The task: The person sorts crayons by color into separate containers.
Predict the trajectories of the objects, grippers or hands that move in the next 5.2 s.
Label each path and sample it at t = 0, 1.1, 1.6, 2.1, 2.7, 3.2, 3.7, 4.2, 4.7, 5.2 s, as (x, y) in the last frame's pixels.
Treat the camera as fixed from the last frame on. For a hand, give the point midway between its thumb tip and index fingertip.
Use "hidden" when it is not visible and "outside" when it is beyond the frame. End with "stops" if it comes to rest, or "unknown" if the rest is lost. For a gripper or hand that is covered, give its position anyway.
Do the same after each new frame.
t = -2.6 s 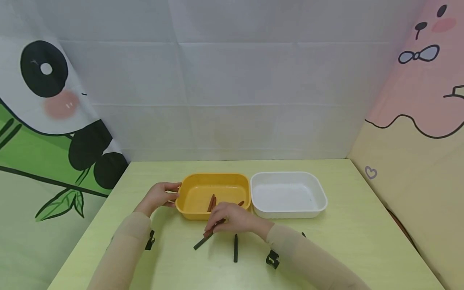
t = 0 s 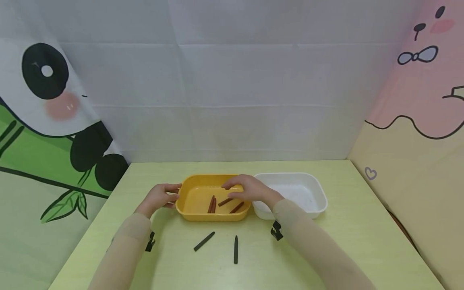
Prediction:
black crayon: (204, 241) (204, 241) (204, 241) (204, 241) (204, 241) (204, 241) (206, 239) (205, 238) (224, 232) (252, 213)
left hand: (175, 190) (175, 191) (171, 194) (169, 203) (177, 215) (195, 229) (203, 236) (204, 238) (220, 231) (247, 213)
right hand: (220, 192) (260, 192) (288, 187) (306, 182) (319, 181) (318, 183) (313, 187) stops

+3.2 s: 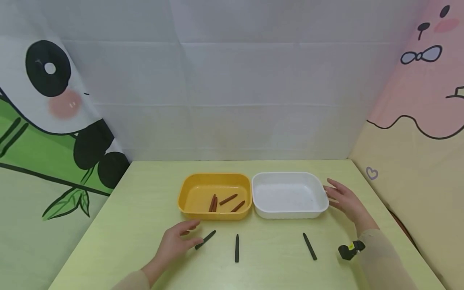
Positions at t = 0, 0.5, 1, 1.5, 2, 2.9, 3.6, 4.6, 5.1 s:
black crayon: (205, 240) (206, 238) (206, 237) (225, 231) (254, 212) (271, 188) (270, 192) stops
left hand: (196, 228) (204, 235) (205, 237) (221, 230) (249, 212) (266, 188) (263, 197) (240, 240) (236, 247)

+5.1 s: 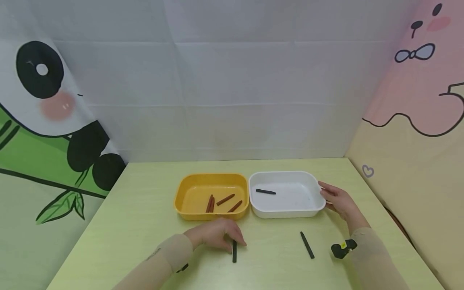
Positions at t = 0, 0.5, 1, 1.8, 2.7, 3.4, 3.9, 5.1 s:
black crayon: (234, 250) (234, 250) (247, 241) (266, 203) (271, 193) stops
left hand: (233, 248) (230, 251) (242, 242) (262, 204) (266, 193) (292, 215) (307, 233) (302, 243)

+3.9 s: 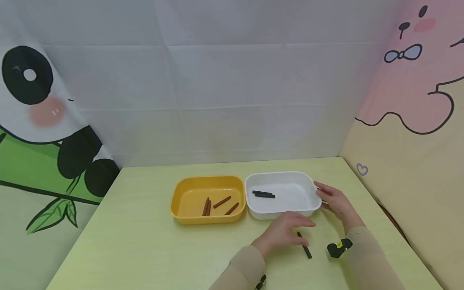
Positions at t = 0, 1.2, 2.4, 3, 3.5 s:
black crayon: (305, 246) (305, 245) (306, 237) (304, 218) (276, 192)
left hand: (304, 233) (299, 243) (299, 239) (297, 219) (271, 193)

